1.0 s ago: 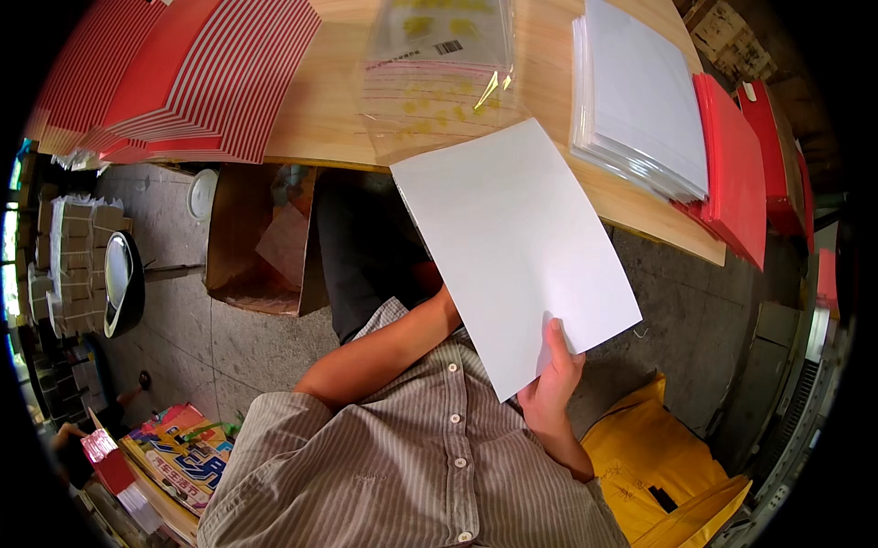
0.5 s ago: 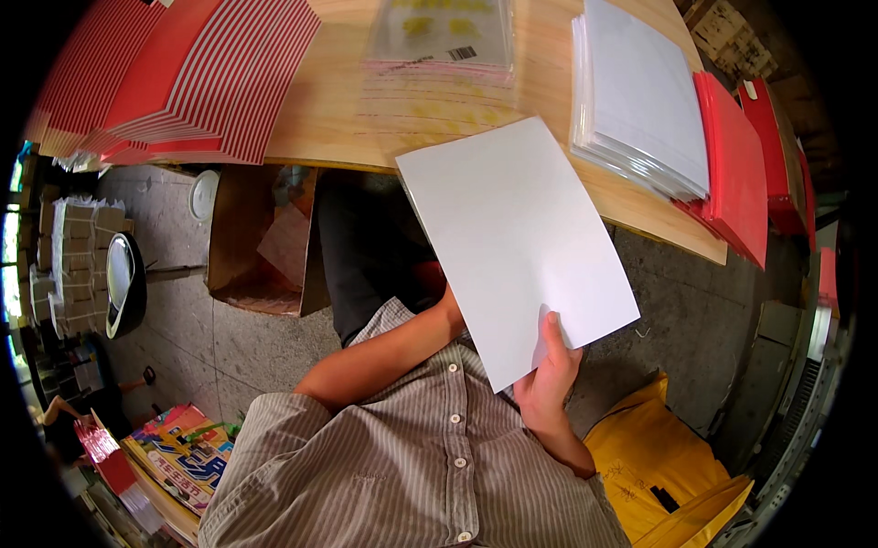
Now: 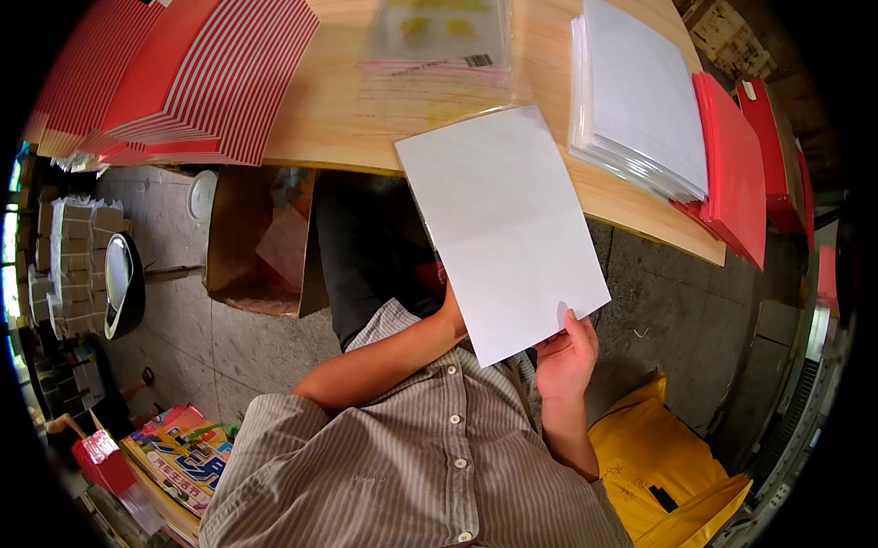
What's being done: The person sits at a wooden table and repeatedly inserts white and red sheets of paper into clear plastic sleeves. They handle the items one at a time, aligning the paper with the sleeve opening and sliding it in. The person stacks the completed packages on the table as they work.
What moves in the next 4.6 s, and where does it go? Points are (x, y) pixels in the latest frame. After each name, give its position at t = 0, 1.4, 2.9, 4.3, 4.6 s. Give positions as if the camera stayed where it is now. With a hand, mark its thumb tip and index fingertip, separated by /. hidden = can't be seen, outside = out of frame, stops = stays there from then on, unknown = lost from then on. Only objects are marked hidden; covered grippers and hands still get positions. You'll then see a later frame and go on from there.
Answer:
white paper sheet: (502, 230) (497, 125) (470, 129) (480, 128) (483, 120)
clear plastic sleeve: (499, 225) (497, 132) (470, 137) (481, 134) (484, 127)
thin adhesive backing strip: hidden hidden (471, 235) (351, 261) (260, 237)
left hand: (484, 251)/(512, 252) (486, 244)/(497, 233) (545, 231)/(557, 220) (307, 277)/(308, 275) (264, 267)/(263, 264)
right hand: (567, 310)/(563, 293) (531, 209)/(526, 196) (560, 234)/(552, 220) (582, 216)/(573, 215) (587, 209)/(579, 211)

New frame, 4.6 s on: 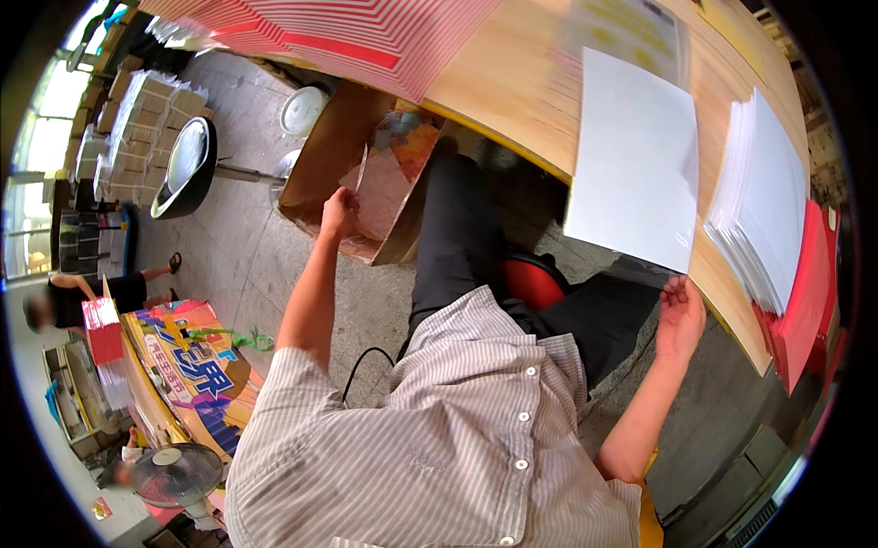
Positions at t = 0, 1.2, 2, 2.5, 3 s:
left hand: (355, 201)/(354, 198) (567, 248)/(579, 242) (563, 217)/(564, 207) stops
right hand: (691, 281)/(683, 279) (687, 294)/(689, 284) (673, 256)/(677, 254) (680, 252)/(684, 246) (681, 248)/(687, 241)

